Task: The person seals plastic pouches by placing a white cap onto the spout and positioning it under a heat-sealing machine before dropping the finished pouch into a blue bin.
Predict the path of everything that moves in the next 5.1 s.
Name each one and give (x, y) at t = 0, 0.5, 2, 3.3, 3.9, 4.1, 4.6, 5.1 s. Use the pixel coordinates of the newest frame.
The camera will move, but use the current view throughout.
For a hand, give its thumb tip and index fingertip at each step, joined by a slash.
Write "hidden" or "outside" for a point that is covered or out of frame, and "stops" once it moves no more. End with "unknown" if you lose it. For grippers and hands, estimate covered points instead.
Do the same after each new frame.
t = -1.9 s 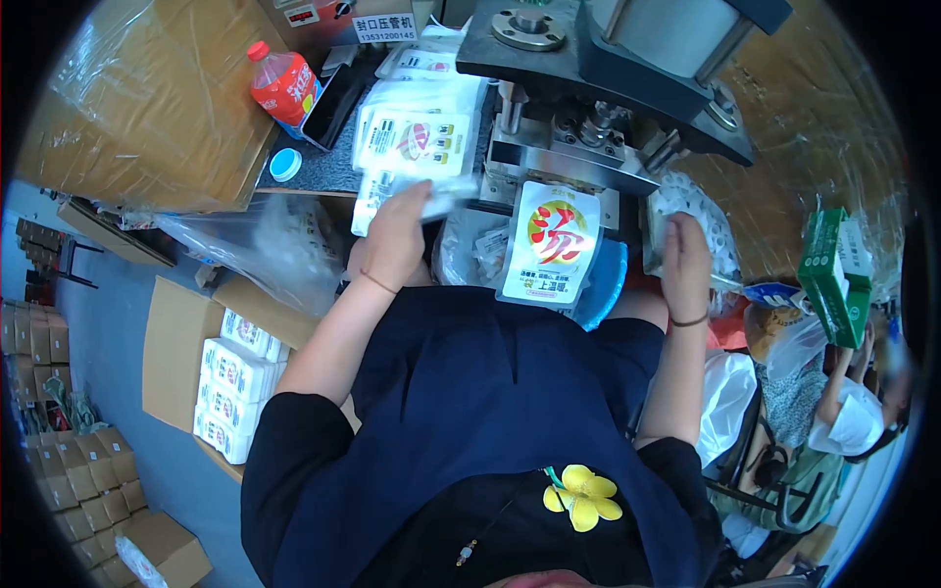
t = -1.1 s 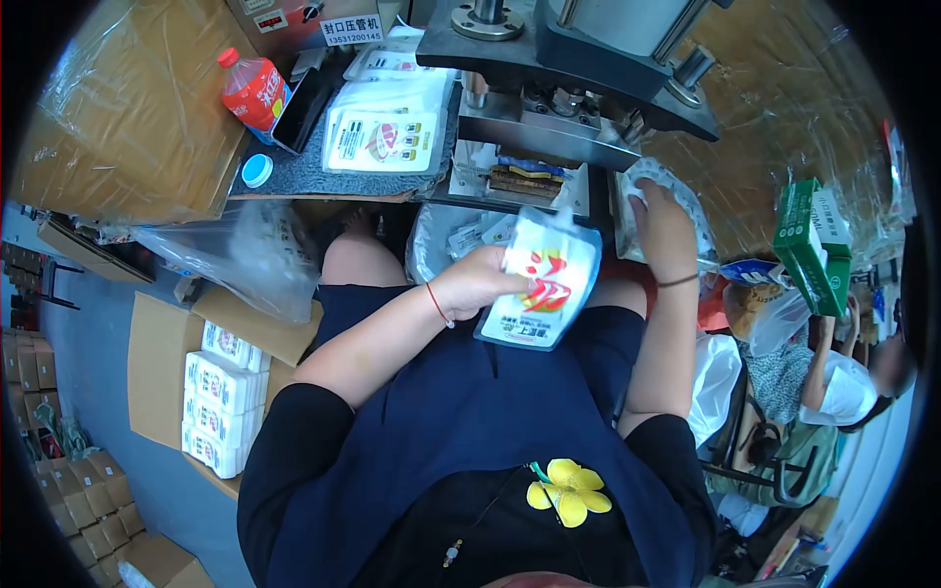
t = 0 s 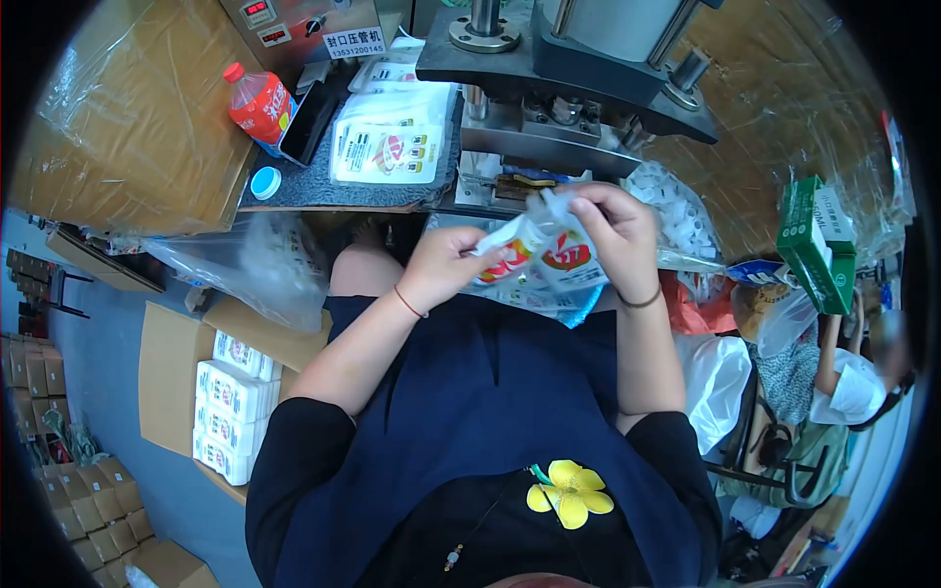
white printed pouch: (518, 250) (554, 296) hidden hidden hidden hidden hidden hidden
white printed pouch: (385, 153) (385, 153) (523, 265) (527, 240) hidden hidden hidden hidden
white printed pouch: hidden hidden (384, 141) (452, 214) (549, 290) (526, 253) (520, 245) (520, 245)
white printed pouch: hidden hidden hidden (380, 141) (380, 141) (380, 141) (380, 141) (493, 233)
white plastic spout cap: (556, 203) (590, 235) hidden hidden hidden hidden hidden hidden
white plastic spout cap: hidden hidden hidden (582, 225) (582, 230) (539, 182) hidden hidden
left hand: (506, 254)/(500, 251) (550, 291)/(561, 296) (526, 267)/(521, 273) (439, 224)/(441, 222) (541, 292)/(549, 291) (522, 252)/(530, 244) (416, 155)/(394, 120) (474, 239)/(471, 236)
right hand: (572, 204)/(568, 199) (589, 232)/(589, 231) (570, 203)/(567, 199) (579, 236)/(583, 225) (604, 227)/(610, 204) (661, 227)/(671, 207) (647, 212)/(651, 193) (569, 228)/(569, 215)

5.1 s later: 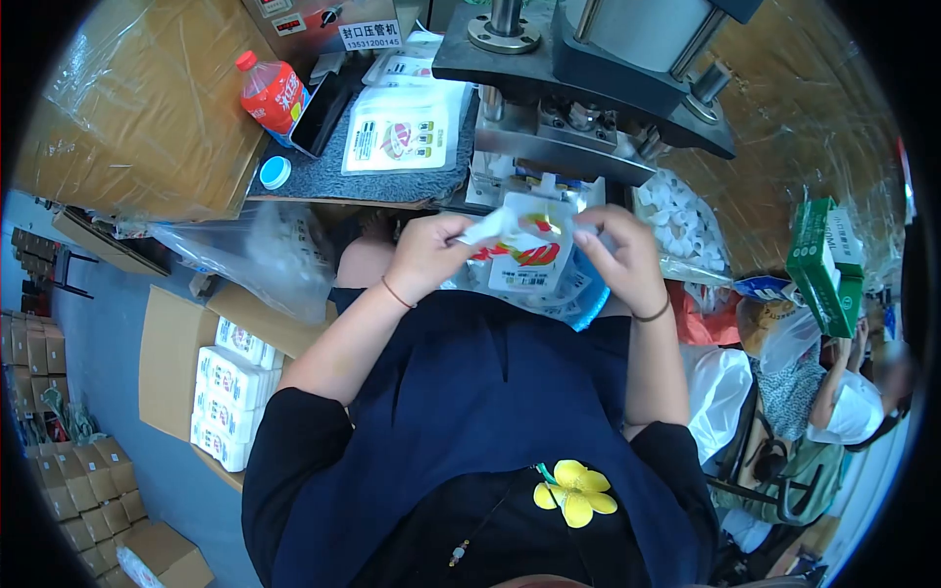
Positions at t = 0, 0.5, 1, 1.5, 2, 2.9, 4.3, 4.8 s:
white printed pouch: (503, 235) (557, 291) (533, 247) (533, 247) hidden hidden hidden hidden
white printed pouch: (397, 143) (397, 143) (397, 143) (463, 211) (554, 293) (537, 249) hidden hidden
white printed pouch: hidden hidden hidden (409, 167) (409, 167) (406, 189) (532, 249) (532, 249)
white printed pouch: hidden hidden hidden hidden hidden (394, 136) (401, 148) (514, 257)
white plastic spout cap: hidden hidden (602, 238) (573, 228) (581, 238) hidden hidden hidden
left hand: (484, 240)/(480, 237) (551, 303)/(563, 290) (482, 174)/(468, 166) (448, 223)/(448, 214) (548, 300)/(558, 298) (420, 202)/(423, 188) (432, 182)/(428, 147) (505, 256)/(497, 257)
right hand: (580, 235)/(580, 222) (615, 215)/(620, 192) (601, 248)/(597, 226) (575, 236)/(579, 234) (589, 231)/(585, 224) (685, 216)/(688, 217) (667, 226)/(670, 214) (564, 214)/(563, 199)

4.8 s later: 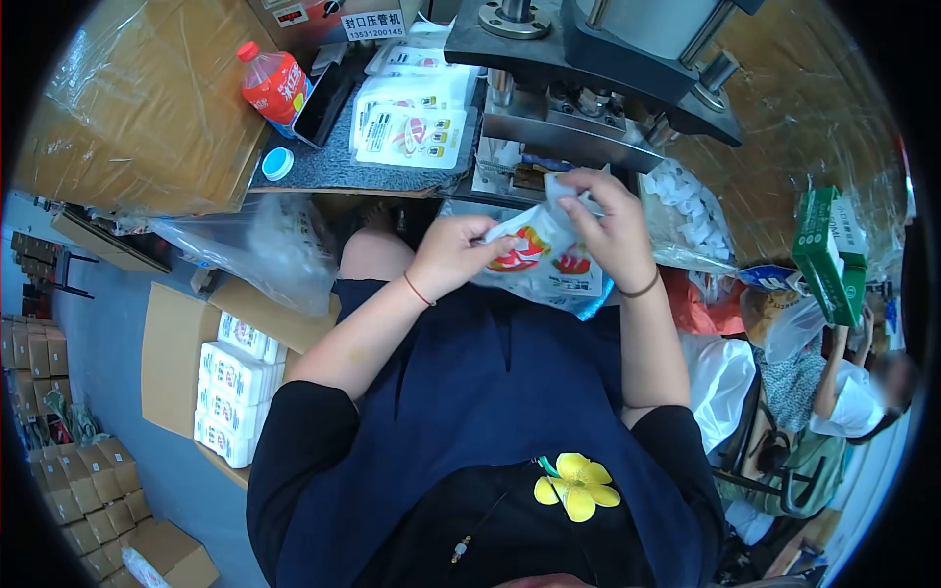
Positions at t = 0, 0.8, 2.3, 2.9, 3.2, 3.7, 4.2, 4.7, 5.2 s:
white printed pouch: (522, 244) (545, 231) hidden hidden hidden hidden hidden hidden hidden
white printed pouch: (412, 138) (412, 138) (571, 279) (546, 234) (542, 230) (542, 230) hidden hidden hidden
white printed pouch: hidden hidden (406, 115) (406, 115) (400, 119) (475, 201) (556, 276) (547, 246) (544, 237)
white plastic spout cap: hidden hidden hidden hidden hidden hidden (585, 215) (559, 174) hidden
left hand: (514, 243)/(504, 244) (507, 193)/(496, 175) (560, 289)/(567, 290) (542, 220)/(550, 213) (430, 138)/(413, 105) (463, 211)/(467, 212) (548, 273)/(548, 281) (542, 248)/(552, 237) (445, 153)/(432, 115)
right hand: (573, 200)/(572, 185) (659, 204)/(659, 186) (611, 218)/(611, 205) (655, 201)/(666, 182) (657, 201)/(666, 183) (678, 192)/(690, 184) (589, 218)/(589, 211) (646, 210)/(643, 213) (631, 233)/(636, 218)

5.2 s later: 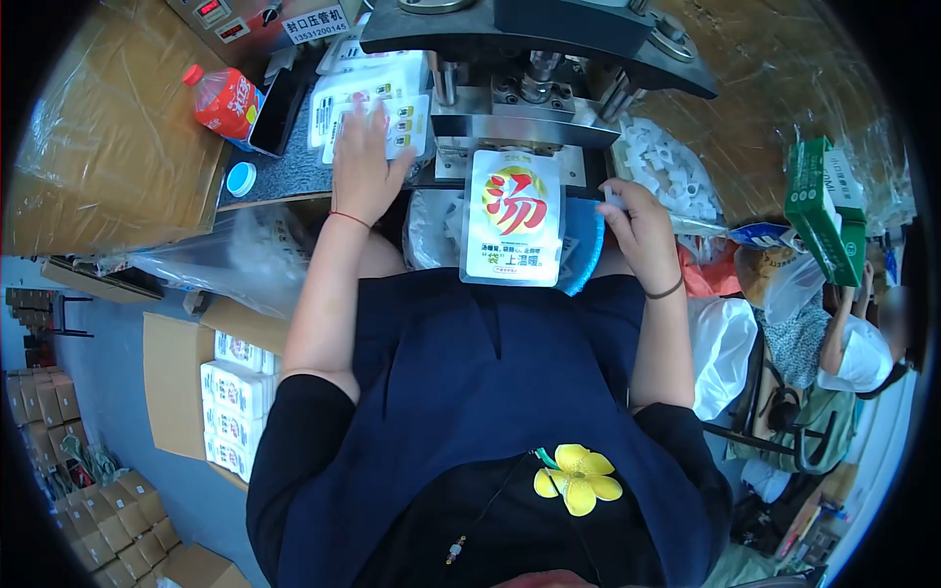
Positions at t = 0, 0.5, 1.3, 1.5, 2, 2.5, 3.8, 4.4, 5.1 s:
white printed pouch: (376, 129) (488, 227) (527, 255) (516, 217) (516, 194) hidden hidden hidden hidden
white printed pouch: hidden (355, 108) (355, 108) (355, 108) (360, 122) (489, 222) (517, 212) hidden hidden
white printed pouch: hidden hidden hidden hidden hidden (351, 109) (383, 151) (528, 253) (520, 218)
white plastic spout cap: (609, 196) (540, 167) (540, 176) hidden hidden hidden hidden hidden hidden
white plastic spout cap: hidden hidden hidden hidden (643, 176) (553, 171) hidden hidden hidden
white plastic spout cap: hidden hidden hidden hidden hidden hidden (665, 182) (552, 182) hidden
left hand: (401, 143)/(381, 107) (461, 212)/(465, 210) (523, 247)/(534, 239) (508, 204)/(517, 196) (398, 163)/(387, 125) (483, 226)/(474, 224) (405, 190)/(407, 155) (516, 240)/(519, 254) (480, 179)/(469, 160)
right hand: (607, 203)/(610, 187) (542, 167)/(544, 164) (632, 173)/(638, 156) (634, 185)/(643, 165) (639, 181)/(647, 163) (562, 176)/(558, 164) (666, 183)/(672, 170) (560, 177)/(560, 177) (635, 188)/(638, 166)

